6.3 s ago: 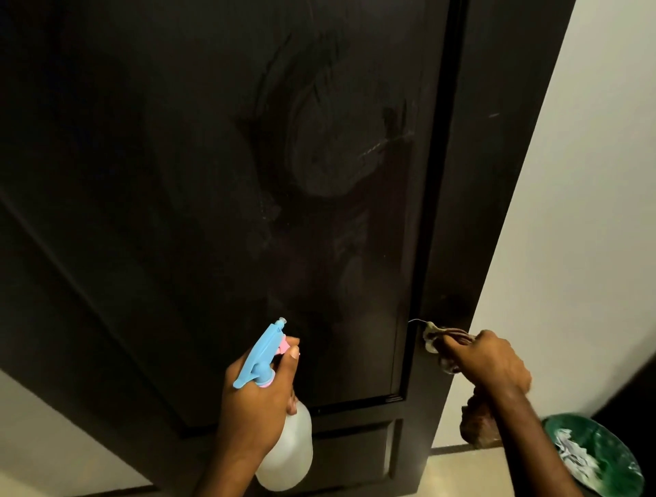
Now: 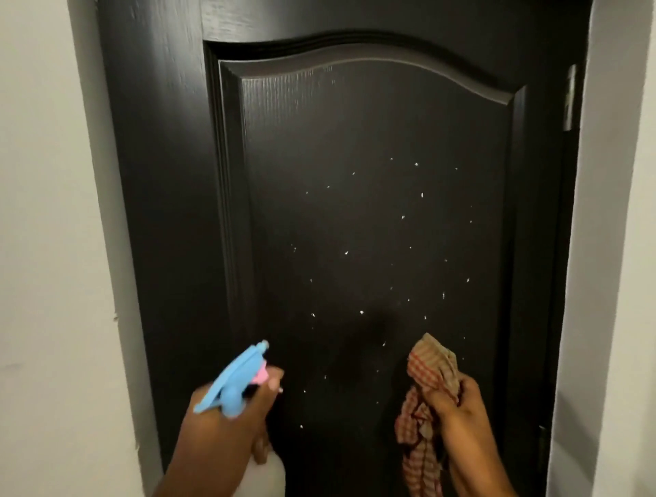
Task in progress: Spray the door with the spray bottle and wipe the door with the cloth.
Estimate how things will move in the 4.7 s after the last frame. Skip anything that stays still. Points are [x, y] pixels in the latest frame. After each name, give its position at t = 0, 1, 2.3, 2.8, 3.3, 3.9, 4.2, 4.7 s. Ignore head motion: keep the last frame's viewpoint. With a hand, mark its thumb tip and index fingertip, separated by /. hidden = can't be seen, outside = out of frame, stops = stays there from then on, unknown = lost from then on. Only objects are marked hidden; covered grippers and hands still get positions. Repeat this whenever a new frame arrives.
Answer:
white spray bottle with blue and pink trigger head: [251, 441] [282, 236] [277, 267] [254, 288] [254, 296] [324, 278] [338, 279] [364, 258]
red and beige checked cloth: [427, 405] [405, 272] [363, 222] [331, 323] [335, 263] [421, 217] [394, 304] [448, 222]
left hand: [278, 381]/[270, 391] [327, 187]/[312, 194] [313, 213]/[294, 205] [291, 233]/[262, 226] [288, 242]/[256, 232] [361, 227]/[333, 219] [372, 230]/[348, 231] [403, 214]/[385, 217]
right hand: [426, 384]/[442, 368] [400, 232]/[415, 216] [352, 180]/[356, 156] [298, 316]/[287, 304] [307, 235]/[305, 216] [426, 181]/[430, 163] [367, 278]/[364, 261] [445, 190]/[448, 176]

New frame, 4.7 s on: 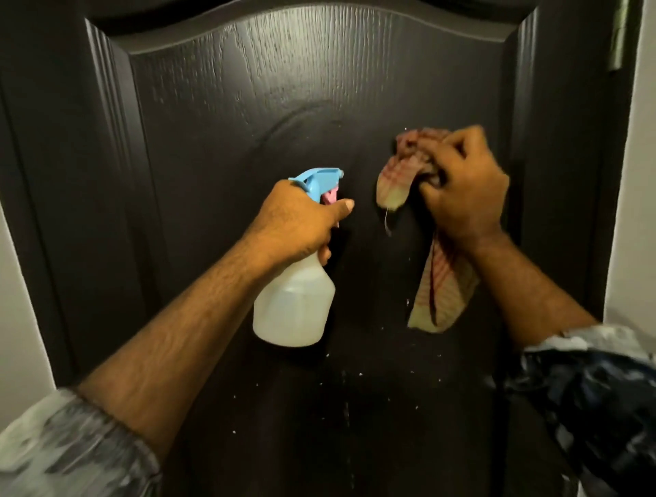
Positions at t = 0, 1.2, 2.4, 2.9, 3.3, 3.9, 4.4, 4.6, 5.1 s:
white spray bottle with blue and pink trigger head: [299, 264] [298, 280] [220, 427] [180, 440] [165, 465] outside outside outside [217, 490]
red and beige checked cloth: [428, 210] [391, 325] [350, 392] [281, 417] [275, 420] [257, 488] [249, 417] [266, 491] [407, 336]
left hand: [352, 201]/[332, 205] [356, 220]/[340, 225] [271, 349]/[246, 339] [235, 360]/[211, 349] [227, 386]/[199, 381] [171, 419]/[151, 407] [207, 410]/[191, 396] [204, 422]/[186, 411] [265, 405]/[255, 396]
right hand: [422, 163]/[428, 143] [375, 290]/[375, 267] [336, 353]/[328, 346] [248, 377]/[246, 362] [264, 375]/[257, 370] [238, 490]/[227, 471] [246, 377]/[247, 354] [233, 492]/[228, 459] [428, 311]/[436, 293]

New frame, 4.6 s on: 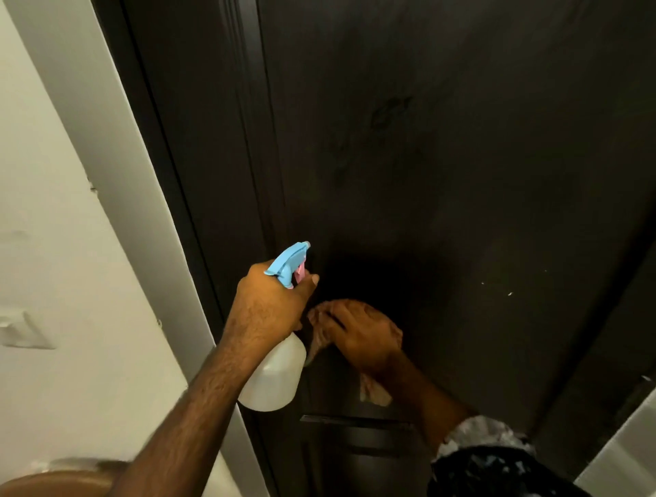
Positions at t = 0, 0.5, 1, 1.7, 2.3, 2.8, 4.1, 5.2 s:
white spray bottle with blue and pink trigger head: [278, 336] [330, 327] [399, 322] [388, 320] [356, 310] [343, 313] [316, 194] [205, 311]
red and beige checked cloth: [354, 340] [524, 220] [466, 365] [453, 350] [430, 256] [440, 221] outside [315, 325]
left hand: [314, 274]/[294, 265] [372, 267]/[359, 259] [448, 270]/[441, 265] [431, 267]/[423, 257] [389, 255]/[388, 252] [371, 261]/[365, 261] [354, 152]/[344, 144] [241, 257]/[228, 263]
right hand: [325, 337]/[320, 313] [564, 191]/[580, 171] [467, 331]/[467, 338] [469, 324]/[464, 326] [430, 212]/[431, 196] [464, 194]/[471, 164] outside [294, 340]/[276, 322]

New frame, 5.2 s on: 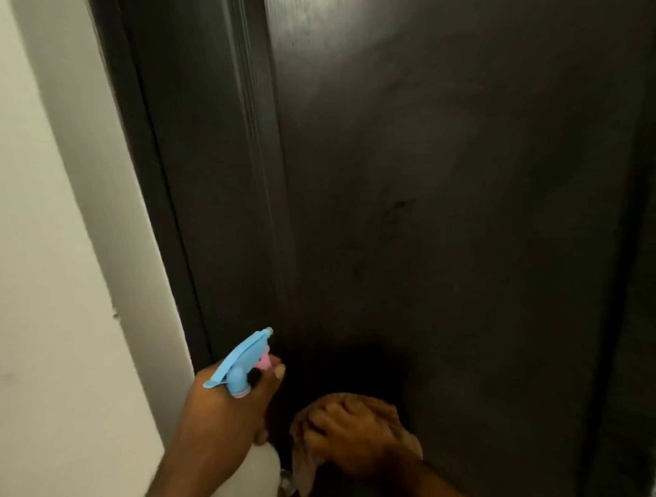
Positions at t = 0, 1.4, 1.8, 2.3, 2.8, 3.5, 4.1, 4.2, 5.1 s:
white spray bottle with blue and pink trigger head: [249, 441] [421, 453] outside outside outside outside outside outside outside
red and beige checked cloth: [343, 425] [593, 406] [518, 375] [345, 459] [270, 488] outside [285, 371] [274, 354] [253, 379]
left hand: [280, 368]/[267, 377] [428, 382]/[422, 382] [376, 443]/[355, 454] outside outside outside [241, 443]/[241, 444] [244, 426]/[246, 428] outside
right hand: [324, 449]/[300, 430] [606, 398]/[611, 378] [538, 391]/[538, 357] [367, 456]/[350, 422] outside/[258, 495] [282, 485]/[274, 491] [275, 388]/[298, 352] [268, 374]/[282, 337] [256, 382]/[256, 367]

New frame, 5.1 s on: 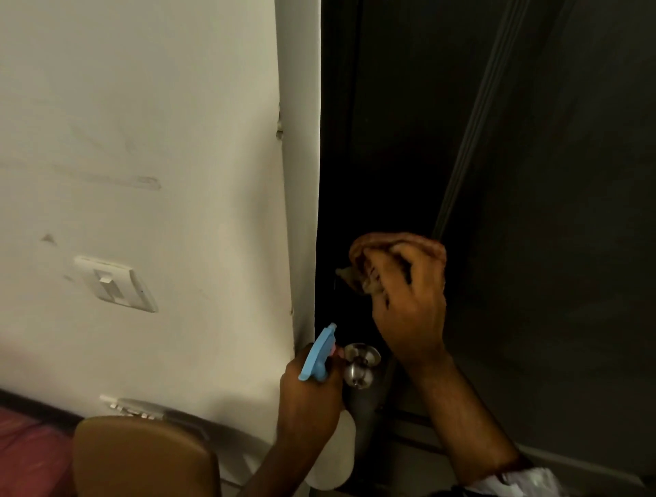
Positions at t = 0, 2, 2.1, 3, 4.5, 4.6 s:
white spray bottle with blue and pink trigger head: [326, 415] [315, 451] [317, 455] [292, 469] outside outside
red and beige checked cloth: [379, 261] hidden [369, 397] [340, 431] [325, 467] [326, 468]
left hand: [334, 360]/[329, 364] [336, 395]/[336, 405] [346, 396]/[340, 404] [325, 420]/[311, 418] [307, 444]/[294, 444] [307, 445]/[293, 445]

